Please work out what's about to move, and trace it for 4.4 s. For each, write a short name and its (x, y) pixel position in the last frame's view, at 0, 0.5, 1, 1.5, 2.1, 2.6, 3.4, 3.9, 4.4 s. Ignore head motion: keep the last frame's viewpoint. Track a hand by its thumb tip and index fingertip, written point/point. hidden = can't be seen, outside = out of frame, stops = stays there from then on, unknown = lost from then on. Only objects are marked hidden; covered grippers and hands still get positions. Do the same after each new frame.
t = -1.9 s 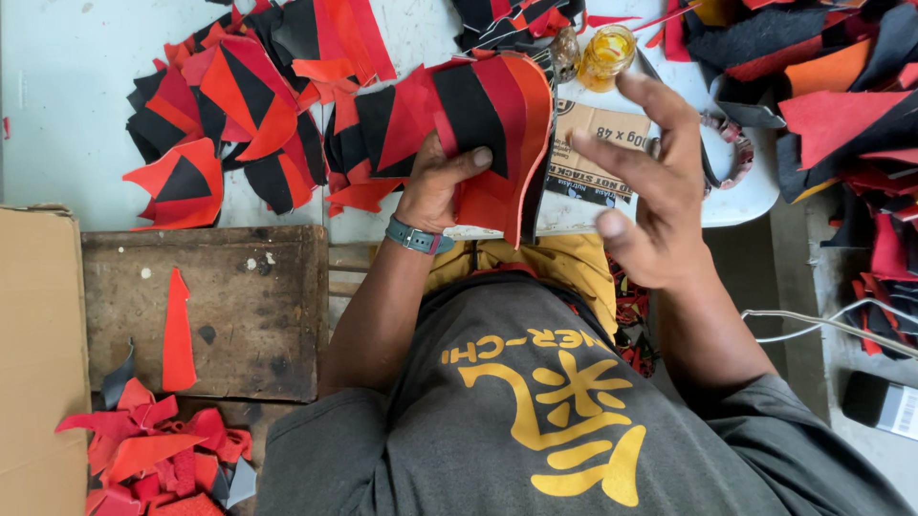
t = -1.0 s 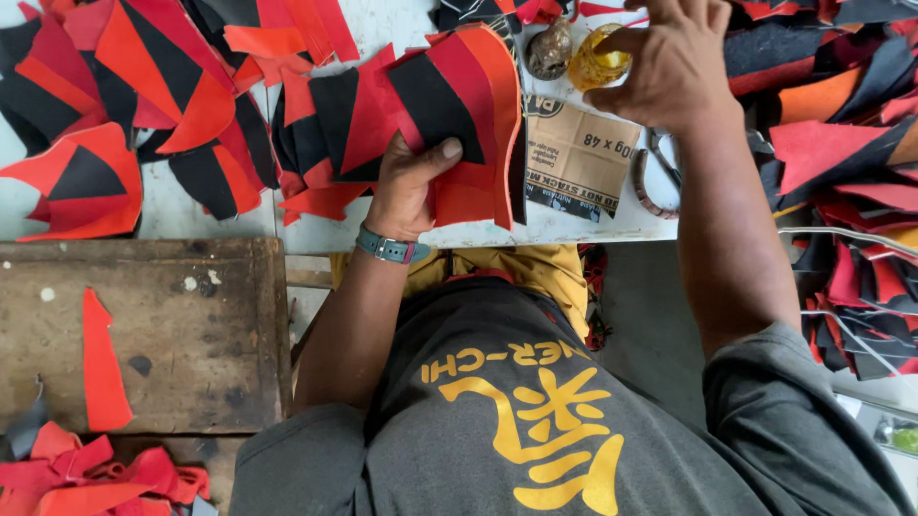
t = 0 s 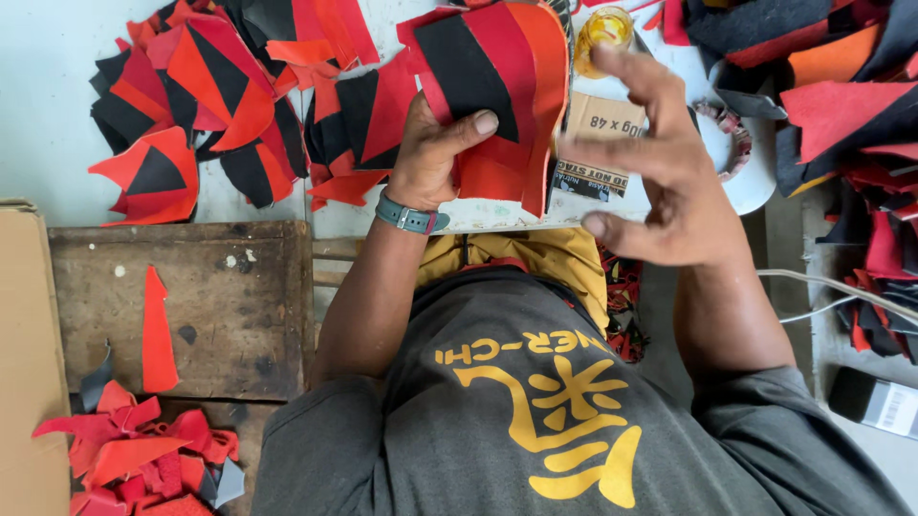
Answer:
red, orange and black striped patchwork pieces: (495, 97) (491, 89) (472, 82) (472, 77) (446, 70) (449, 69) (471, 80) (477, 89) (471, 82)
left hand: (491, 121)/(490, 77) (483, 112)/(480, 69) (472, 100)/(470, 72) (471, 101)/(472, 67) (448, 89)/(435, 78) (447, 103)/(440, 77) (467, 121)/(476, 87) (474, 128)/(483, 92) (472, 115)/(472, 95)
right hand: (596, 231)/(574, 157) (568, 227)/(558, 156) (557, 253)/(543, 199) (548, 257)/(542, 198) (594, 198)/(730, 90) (613, 198)/(634, 88) (539, 250)/(520, 172) (562, 210)/(550, 128) (568, 214)/(591, 158)

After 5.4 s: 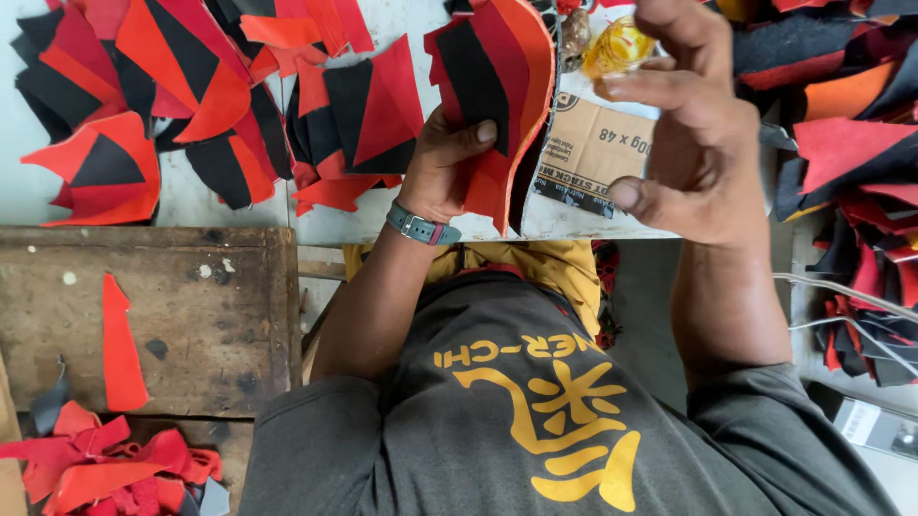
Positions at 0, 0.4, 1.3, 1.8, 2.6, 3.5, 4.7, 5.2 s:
red, orange and black striped patchwork pieces: (495, 103) (507, 125) (507, 139) (517, 149) (497, 151) (506, 172) (208, 135) (285, 137)
left hand: (489, 130)/(494, 96) (493, 133)/(502, 96) (488, 126)/(496, 95) (495, 144)/(507, 107) (484, 127)/(496, 99) (485, 146)/(492, 114) (224, 141)/(210, 114) (289, 141)/(238, 116)
right hand: (618, 196)/(620, 102) (587, 236)/(575, 168) (568, 283)/(560, 238) (577, 255)/(583, 182) (556, 314)/(543, 267) (556, 302)/(556, 242) (534, 165)/(566, 105) (528, 170)/(549, 115)

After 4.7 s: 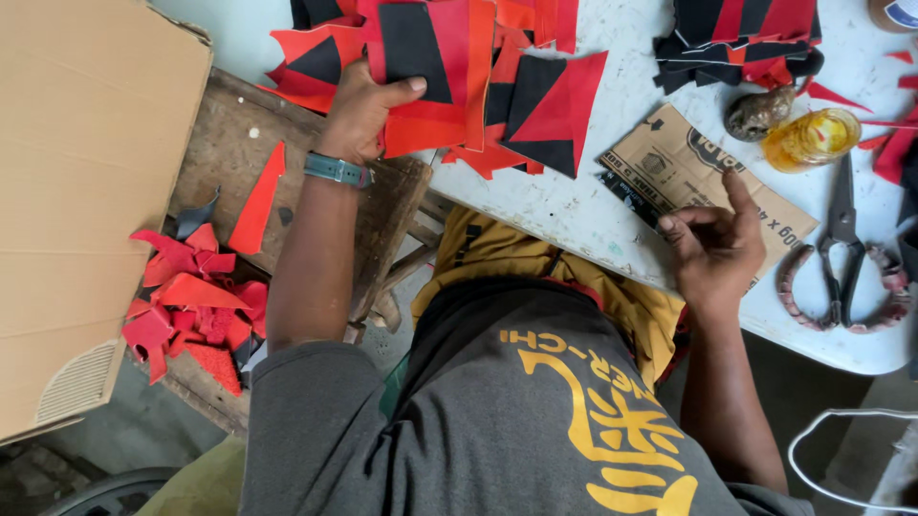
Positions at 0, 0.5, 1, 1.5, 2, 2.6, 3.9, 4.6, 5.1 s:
red, orange and black striped patchwork pieces: (427, 69) (465, 104) stops
red and black patchwork pieces with yellow triangle: (746, 17) (746, 17) (746, 17) outside outside (731, 164) (727, 192) (696, 197) (681, 219)
left hand: (420, 84)/(419, 59) (458, 109)/(430, 72) (632, 76)/(636, 36) (740, 42)/(781, 2) outside (683, 181)/(691, 128) (674, 203)/(667, 164) (662, 168)/(660, 160) (646, 187)/(658, 177)
right hand: (668, 220)/(730, 177) (660, 222)/(707, 180) (641, 236)/(689, 184) (635, 238)/(682, 188) (674, 217)/(748, 183) (766, 173)/(893, 138) (737, 208)/(871, 189) (736, 210)/(903, 164) (777, 186)/(809, 152)

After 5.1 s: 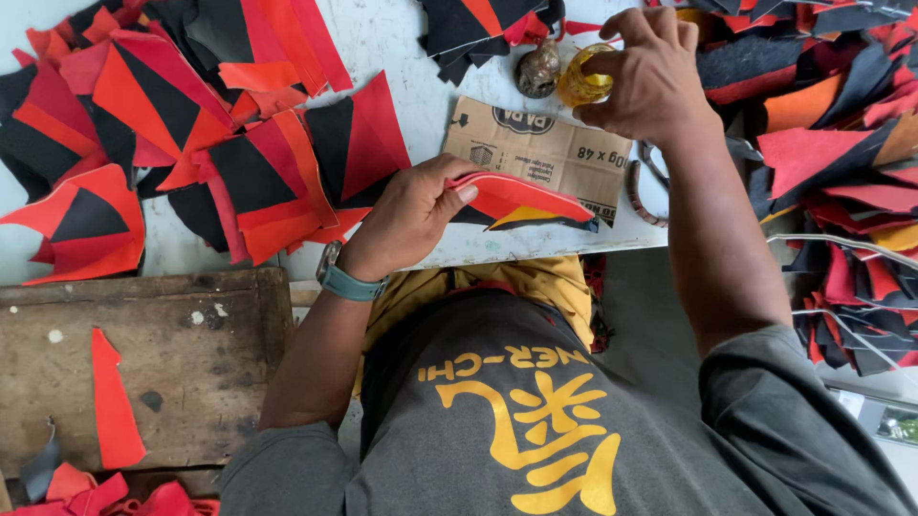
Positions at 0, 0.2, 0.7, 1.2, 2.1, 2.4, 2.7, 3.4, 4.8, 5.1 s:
red and black patchwork pieces with yellow triangle: (519, 201) (514, 195) (538, 194) (499, 278) (497, 309) (497, 311) (501, 303) (498, 305) (519, 235) (553, 174)
left hand: (477, 187)/(483, 171) (473, 179)/(467, 159) (521, 174)/(509, 155) (483, 202)/(492, 181) (509, 244)/(510, 230) (514, 244)/(512, 225) (506, 240)/(506, 219) (509, 255)/(505, 231) (527, 185)/(509, 159) (415, 182)/(495, 92)
right hand: (583, 113)/(590, 75) (590, 113)/(598, 76) (561, 209)/(634, 83) (632, 318)/(602, 230) (582, 298)/(561, 198) (587, 315)/(545, 222) (634, 341)/(561, 274) (587, 355)/(557, 269) (552, 246)/(656, 100) (615, 200)/(736, 56)

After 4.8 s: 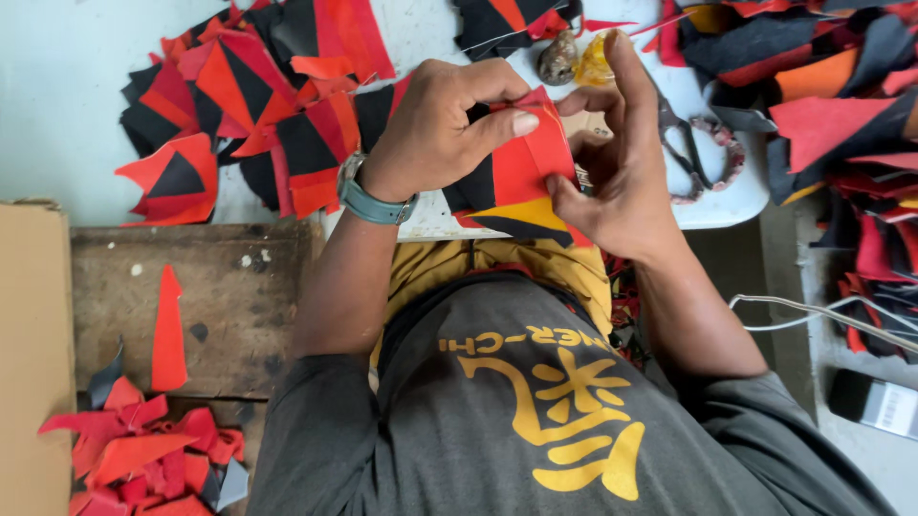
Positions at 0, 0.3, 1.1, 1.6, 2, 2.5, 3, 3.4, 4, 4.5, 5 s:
red and black patchwork pieces with yellow triangle: (519, 172) (557, 127) (483, 116) (519, 68) (513, 96) (484, 108) (500, 131) (494, 125) (495, 126) (493, 117) (483, 112)
left hand: (526, 122)/(512, 103) (427, 115)/(508, 58) (473, 120)/(476, 82) (506, 98)/(503, 92) (502, 116)/(495, 103) (479, 116)/(484, 86) (491, 131)/(501, 94) (489, 127)/(497, 95) (486, 130)/(496, 94) (481, 126)/(495, 92) (474, 118)/(485, 88)
right hand: (551, 185)/(637, 34) (613, 145)/(725, 8) (607, 107)/(610, 72) (577, 103)/outside (562, 118)/(645, 30) (574, 149)/(622, 49) (583, 171)/(571, 104) (577, 203)/(560, 148) (603, 204)/(565, 143) (556, 196)/(558, 126) (606, 190)/(608, 133)

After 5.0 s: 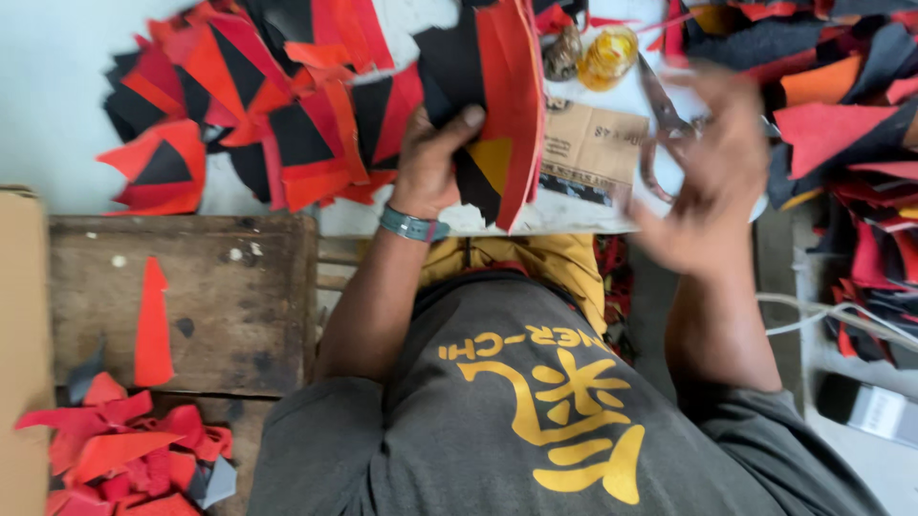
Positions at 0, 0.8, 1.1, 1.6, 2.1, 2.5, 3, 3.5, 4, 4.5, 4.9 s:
red and black patchwork pieces with yellow triangle: (485, 107) (488, 89) (497, 92) (489, 84) (489, 74) outside (538, 23) (517, 31) (496, 43) (419, 24) (486, 27)
left hand: (476, 113)/(487, 83) (478, 91)/(479, 74) (484, 94)/(491, 75) (482, 94)/(489, 68) (476, 82)/(473, 66) (515, 83)/(520, 50) (531, 67)/(539, 42) (492, 75)/(510, 72) (486, 76)/(504, 65) (444, 71)/(429, 47) (492, 61)/(497, 44)
right hand: (611, 192)/(614, 134) (608, 131)/(603, 76) (581, 167)/(569, 102) (578, 221)/(560, 159) (566, 158)/(636, 33) (571, 42)/outside (584, 146)/(667, 36) (543, 181)/(534, 103) (519, 193)/(520, 137) (612, 106)/(622, 69) (587, 116)/(597, 40)

